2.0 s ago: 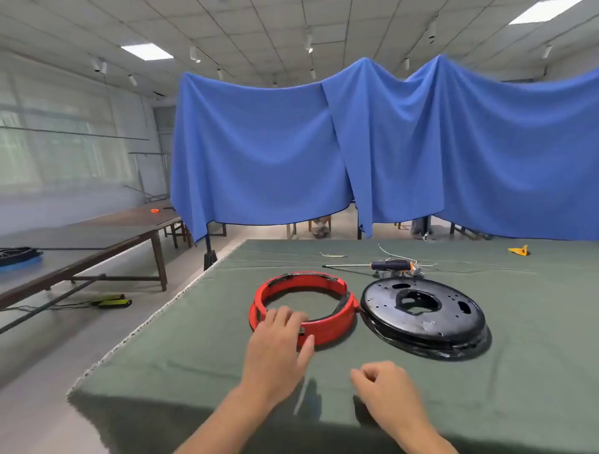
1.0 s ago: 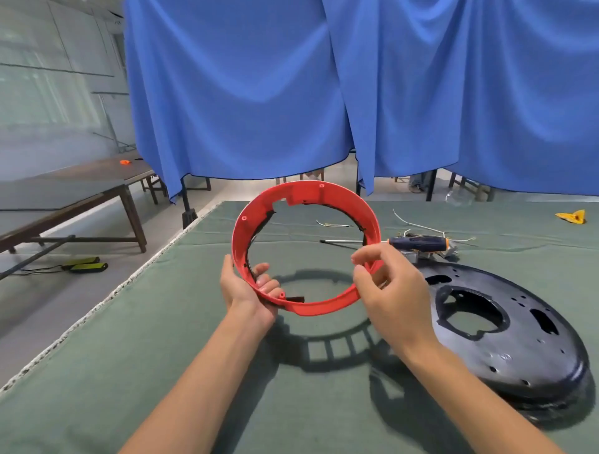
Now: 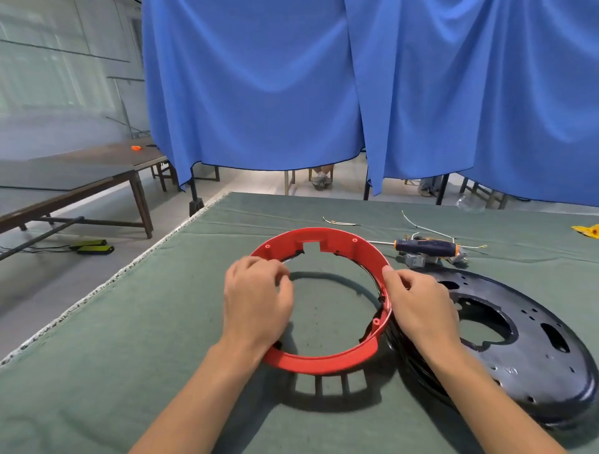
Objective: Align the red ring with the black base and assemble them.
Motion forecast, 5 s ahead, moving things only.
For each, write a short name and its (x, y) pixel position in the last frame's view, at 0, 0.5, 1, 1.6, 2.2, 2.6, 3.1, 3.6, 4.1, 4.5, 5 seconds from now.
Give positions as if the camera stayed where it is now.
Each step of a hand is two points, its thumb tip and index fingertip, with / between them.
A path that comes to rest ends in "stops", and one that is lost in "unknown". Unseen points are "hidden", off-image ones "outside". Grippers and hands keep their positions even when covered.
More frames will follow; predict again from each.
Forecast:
red plastic ring: (320, 300) (303, 299) (304, 305) (305, 305) (305, 305) (304, 305) (318, 289) (353, 261) (347, 261) (367, 259) (359, 262)
round black metal base: (489, 335) (480, 328) (482, 326) (497, 168) (369, 255) (383, 263) (419, 239) (402, 251) (397, 248) (380, 254) (364, 260)
left hand: (283, 275)/(290, 275) (378, 331)/(358, 322) (375, 320)/(352, 324) (358, 272)/(357, 295) (292, 238)/(304, 243) (225, 273)/(221, 281) (242, 274)/(238, 287) (278, 253)/(277, 253) (273, 254)/(276, 241) (296, 257)/(294, 242) (270, 247)/(310, 241)
right hand: (387, 262)/(388, 294) (391, 285)/(392, 270) (385, 316)/(409, 287) (586, 112)/(531, 106) (434, 244)/(421, 244) (448, 275)/(440, 278) (462, 281)/(461, 276) (476, 277)/(471, 271) (463, 281)/(464, 271) (458, 273)/(455, 269) (447, 272)/(436, 273)

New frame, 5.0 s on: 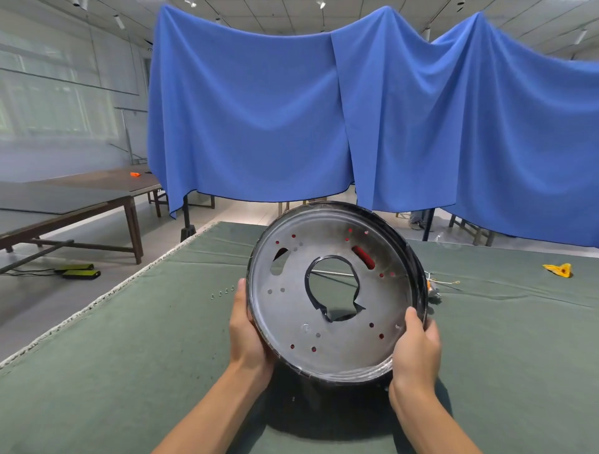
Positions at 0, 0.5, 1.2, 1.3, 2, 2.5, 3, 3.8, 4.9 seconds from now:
red plastic ring: (328, 296) (340, 299) (337, 299) (339, 300) (339, 302) (320, 294) (326, 309) (324, 300) (322, 300)
round black metal base: (337, 293) (348, 289) (340, 294) (342, 296) (347, 300) (351, 306) (338, 310) (330, 299) (325, 298)
left hand: (244, 279)/(284, 273) (273, 271)/(279, 265) (270, 320)/(271, 283) (267, 319)/(279, 294) (276, 288)/(267, 258) (242, 265)/(259, 254) (249, 269)/(268, 261) (238, 264)/(276, 263) (251, 275)/(263, 260)
right hand: (412, 307)/(402, 308) (417, 317)/(410, 315) (397, 296)/(395, 292) (398, 292)/(393, 287) (417, 298)/(405, 310) (412, 305)/(406, 318) (405, 292)/(398, 298) (397, 275)/(393, 279) (391, 258)/(387, 264)

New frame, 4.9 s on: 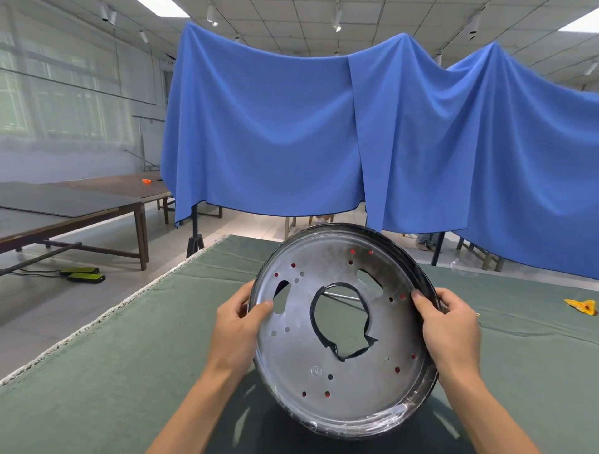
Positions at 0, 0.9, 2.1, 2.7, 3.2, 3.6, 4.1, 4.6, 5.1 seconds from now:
left hand: (270, 300)/(283, 285) (270, 326)/(284, 300) (267, 319)/(270, 268) (269, 323)/(268, 265) (277, 288)/(278, 273) (278, 286)/(279, 282) stops
right hand: (414, 289)/(410, 295) (410, 295)/(409, 303) (411, 293)/(408, 298) (391, 298)/(388, 298) (391, 296)/(391, 300) (393, 293)/(391, 299) (394, 296)/(391, 298) stops

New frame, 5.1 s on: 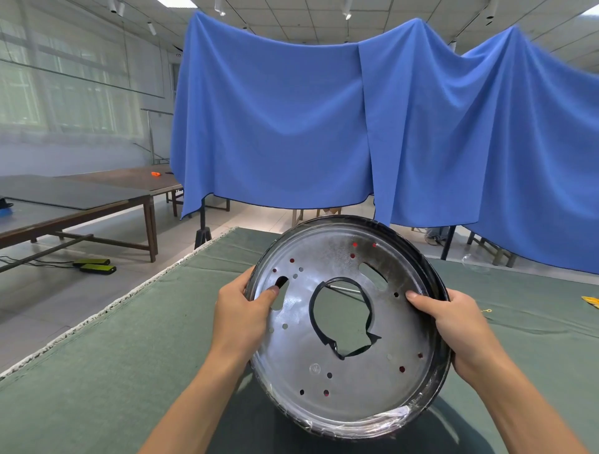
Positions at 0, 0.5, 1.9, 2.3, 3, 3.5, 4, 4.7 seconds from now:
red plastic ring: (344, 329) (345, 333) (343, 333) (342, 333) (341, 333) (339, 335) (353, 378) (350, 442)
round black metal base: (348, 325) (348, 331) (346, 330) (346, 330) (345, 330) (342, 331) (349, 346) (352, 393)
left hand: (283, 280)/(285, 273) (281, 284)/(283, 273) (278, 286)/(281, 280) (278, 286)/(281, 280) (280, 285)/(282, 279) (276, 290)/(277, 287) (276, 308)/(272, 306) (286, 344)/(268, 341)
right hand: (404, 293)/(401, 294) (406, 306)/(399, 296) (401, 301)/(398, 293) (401, 301)/(399, 294) (401, 302)/(398, 293) (399, 301)/(397, 295) (409, 326)/(413, 323) (416, 379)/(419, 378)

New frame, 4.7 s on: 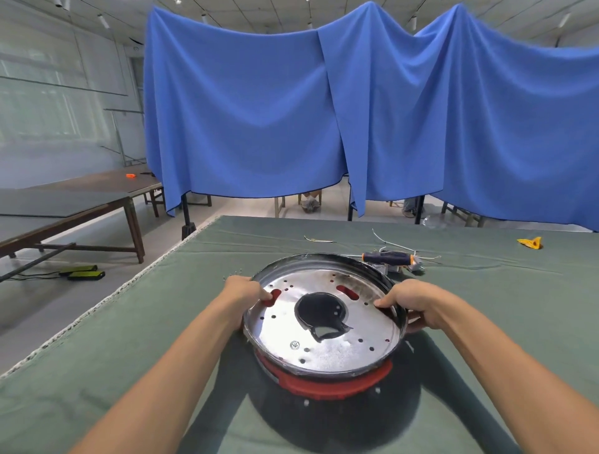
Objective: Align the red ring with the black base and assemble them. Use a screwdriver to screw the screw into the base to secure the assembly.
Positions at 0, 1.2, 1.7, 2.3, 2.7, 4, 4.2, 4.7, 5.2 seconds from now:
black and orange screwdriver: (365, 257) (365, 257) (365, 256) (364, 256) (356, 224) (290, 242) (274, 259) (258, 272) (266, 273)
left hand: (274, 294)/(259, 294) (333, 296)/(324, 301) (323, 296)/(323, 299) (321, 299)/(320, 301) (319, 277)/(328, 279) (213, 264)/(216, 264) (204, 274)/(205, 273) (194, 278)/(194, 274) (199, 277)/(202, 274)
right hand: (376, 307)/(379, 307) (371, 304)/(381, 304) (380, 260)/(384, 251) (388, 256)/(389, 246) (378, 226)/(378, 244) (300, 250)/(312, 262) (289, 263)/(300, 267) (275, 276)/(281, 275) (282, 268)/(287, 279)

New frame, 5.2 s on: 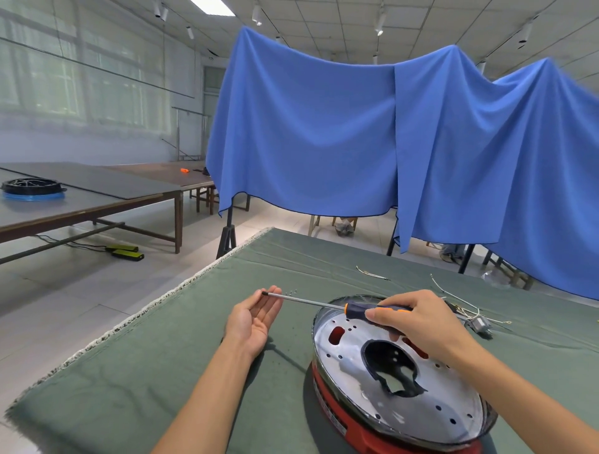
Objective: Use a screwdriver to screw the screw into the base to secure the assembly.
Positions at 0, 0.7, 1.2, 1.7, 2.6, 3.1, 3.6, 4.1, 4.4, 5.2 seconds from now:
black and orange screwdriver: (348, 309) (377, 268) (419, 230) (421, 240) (396, 244) (398, 248) (392, 249) (377, 241) (365, 238) (356, 239)
small screw: (263, 293) (284, 285) (339, 276) (356, 308) (344, 308) (344, 313) (340, 317) stops
left hand: (265, 292)/(270, 291) (285, 284)/(292, 286) (311, 288)/(315, 291) (330, 332)/(318, 325) (322, 326)/(334, 325) (325, 326)/(342, 323) (323, 326)/(336, 325) (321, 326)/(333, 318) (320, 326)/(329, 313) (344, 287)/(350, 293)
right hand: (365, 307)/(370, 321) (371, 265)/(378, 259) (400, 218)/(404, 227) (408, 222)/(414, 241) (387, 230)/(390, 239) (390, 233)/(392, 242) (384, 235)/(384, 246) (364, 226)/(364, 233) (356, 231)/(356, 233) (343, 215)/(350, 212)

